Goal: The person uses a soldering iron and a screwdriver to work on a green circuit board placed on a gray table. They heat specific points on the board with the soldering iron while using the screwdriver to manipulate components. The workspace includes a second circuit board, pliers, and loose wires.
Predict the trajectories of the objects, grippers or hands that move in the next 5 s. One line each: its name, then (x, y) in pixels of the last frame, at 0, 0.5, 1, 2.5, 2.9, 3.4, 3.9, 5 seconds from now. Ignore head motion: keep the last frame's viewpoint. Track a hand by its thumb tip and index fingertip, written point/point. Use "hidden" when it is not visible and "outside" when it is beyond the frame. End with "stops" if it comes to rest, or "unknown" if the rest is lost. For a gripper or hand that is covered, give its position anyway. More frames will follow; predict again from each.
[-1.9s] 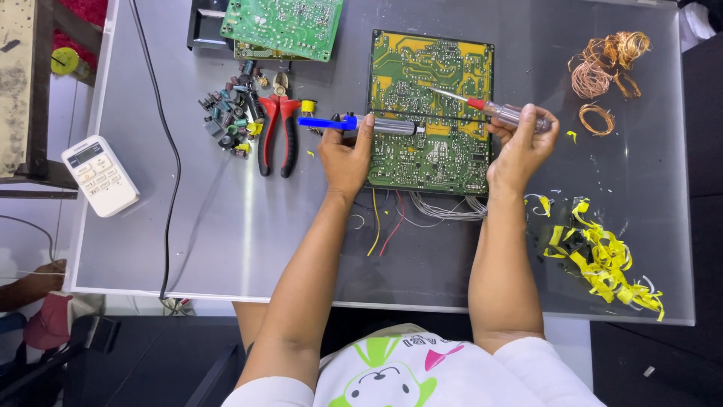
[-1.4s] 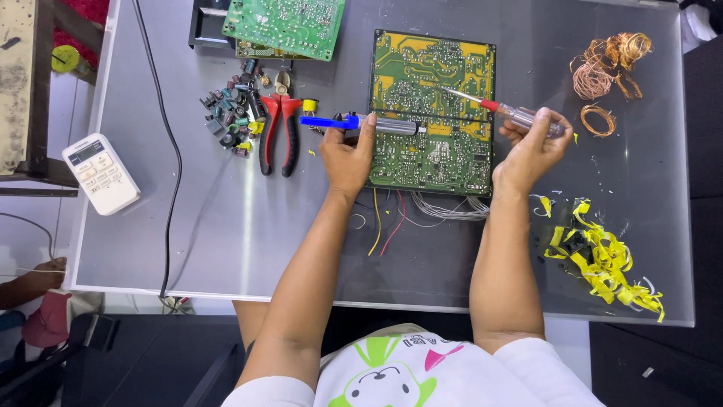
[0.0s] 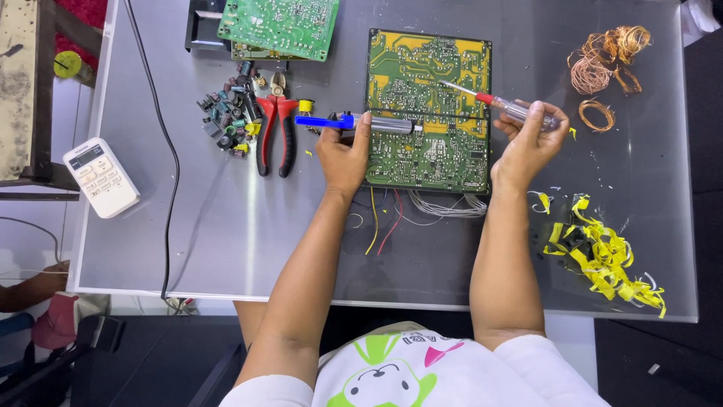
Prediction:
screwdriver with clear and red handle: (499, 103) (511, 109) (489, 103) (497, 105) (490, 107) (521, 110) stops
right hand: (541, 105)/(544, 107) (554, 108)/(557, 112) (532, 104)/(535, 106) (540, 106)/(541, 109) (534, 105)/(535, 108) (565, 115)/(567, 116) stops

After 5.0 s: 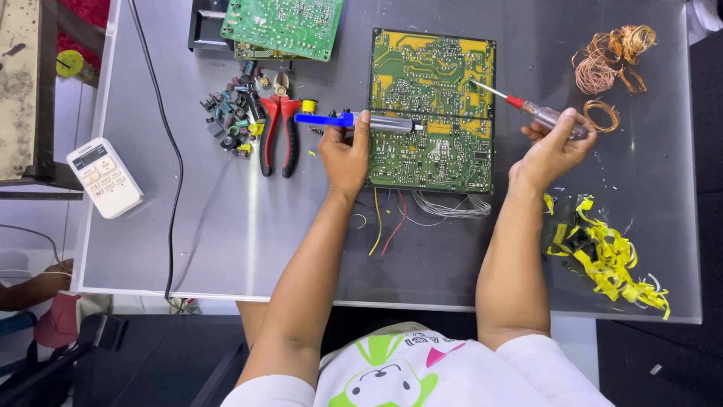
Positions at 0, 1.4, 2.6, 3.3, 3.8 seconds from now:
screwdriver with clear and red handle: (529, 107) (509, 122) (495, 120) stops
left hand: (364, 115)/(362, 128) (353, 111)/(350, 114) stops
right hand: (573, 111)/(573, 118) (560, 111)/(562, 113) (545, 108)/(546, 108) (551, 109)/(554, 109) (536, 105)/(548, 107)

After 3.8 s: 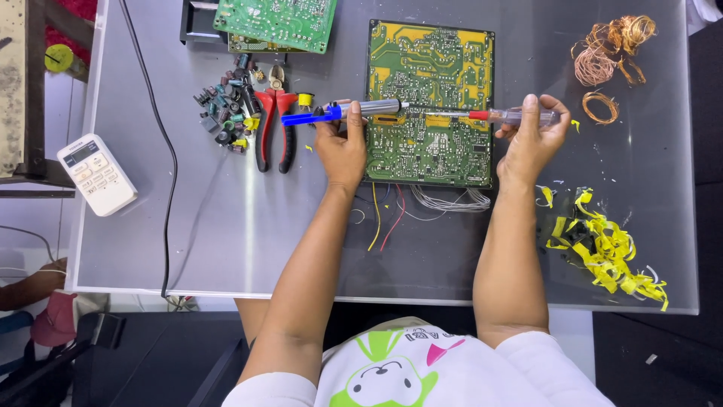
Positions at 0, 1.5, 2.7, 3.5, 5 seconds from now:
screwdriver with clear and red handle: (493, 115) (493, 148) (498, 144) stops
left hand: (355, 106)/(349, 108) (361, 108)/(360, 119) stops
right hand: (534, 97)/(546, 100) (534, 137)/(551, 140) (535, 136)/(544, 137) stops

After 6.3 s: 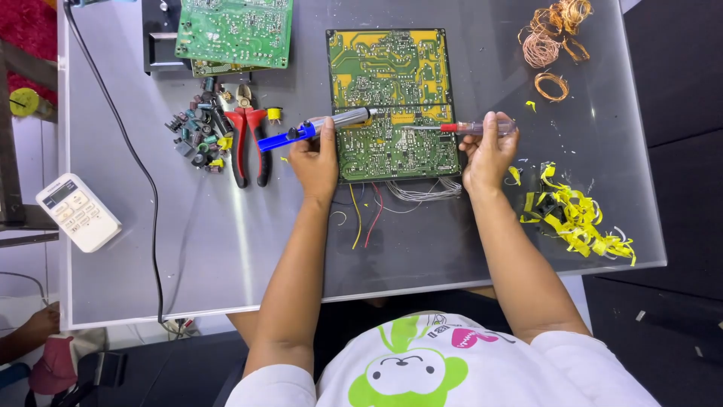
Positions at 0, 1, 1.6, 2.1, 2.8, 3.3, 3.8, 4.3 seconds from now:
right hand: (492, 114)/(499, 115) (496, 121)/(501, 117) (489, 124)/(498, 119) (503, 124)/(510, 120) (495, 120)/(503, 116) stops

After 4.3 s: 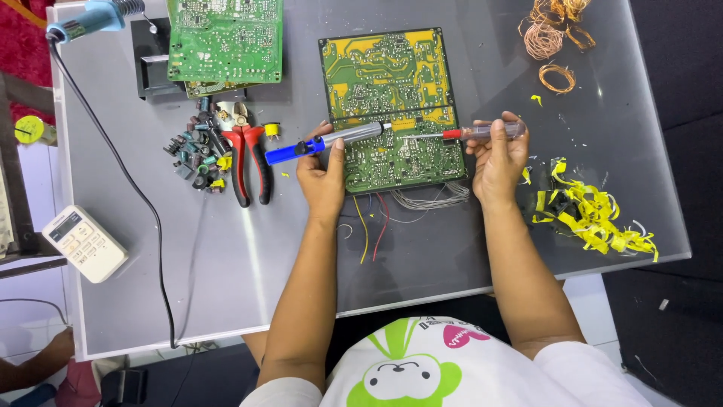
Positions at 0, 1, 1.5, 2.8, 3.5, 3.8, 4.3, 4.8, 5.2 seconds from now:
blue and silver desoldering pump: (328, 140) (317, 140) (313, 137) (316, 134) (318, 134) (318, 134) (317, 133) (294, 123) (319, 89)
screwdriver with clear and red handle: (464, 133) (455, 118) (448, 111) (451, 111) (453, 110) (453, 112) (454, 111) (452, 98) (452, 95)
left hand: (342, 144)/(333, 133) (326, 138)/(318, 130) (323, 136)/(315, 127) (328, 136)/(319, 125) (326, 134)/(319, 124) (326, 132)/(321, 123) (326, 133)/(321, 125) (299, 121)/(296, 104) (298, 82)/(335, 70)
right hand: (501, 121)/(507, 114) (491, 105)/(496, 105) (483, 97)/(490, 96) (488, 101)/(495, 101) (490, 102)/(496, 102) (491, 102)/(497, 102) (492, 103)/(496, 102) (488, 88)/(489, 95) (490, 84)/(492, 86)

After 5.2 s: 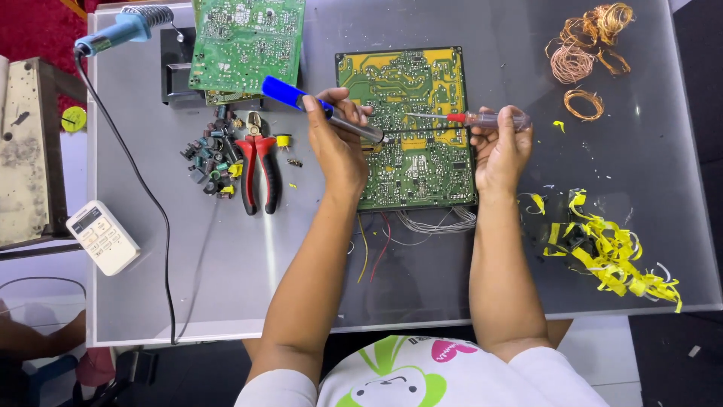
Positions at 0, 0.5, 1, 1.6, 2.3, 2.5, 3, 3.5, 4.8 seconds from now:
blue and silver desoldering pump: (325, 111) (358, 95) (372, 95) (317, 130) (335, 107) (350, 102) (367, 95) (375, 101) (334, 104)
left hand: (304, 103)/(343, 92) (370, 86)/(373, 74) (390, 90)/(392, 75) (268, 140)/(338, 141) (310, 101)/(330, 75) (338, 96)/(350, 74) (385, 93)/(374, 68) (385, 100)/(390, 74) (316, 96)/(331, 78)

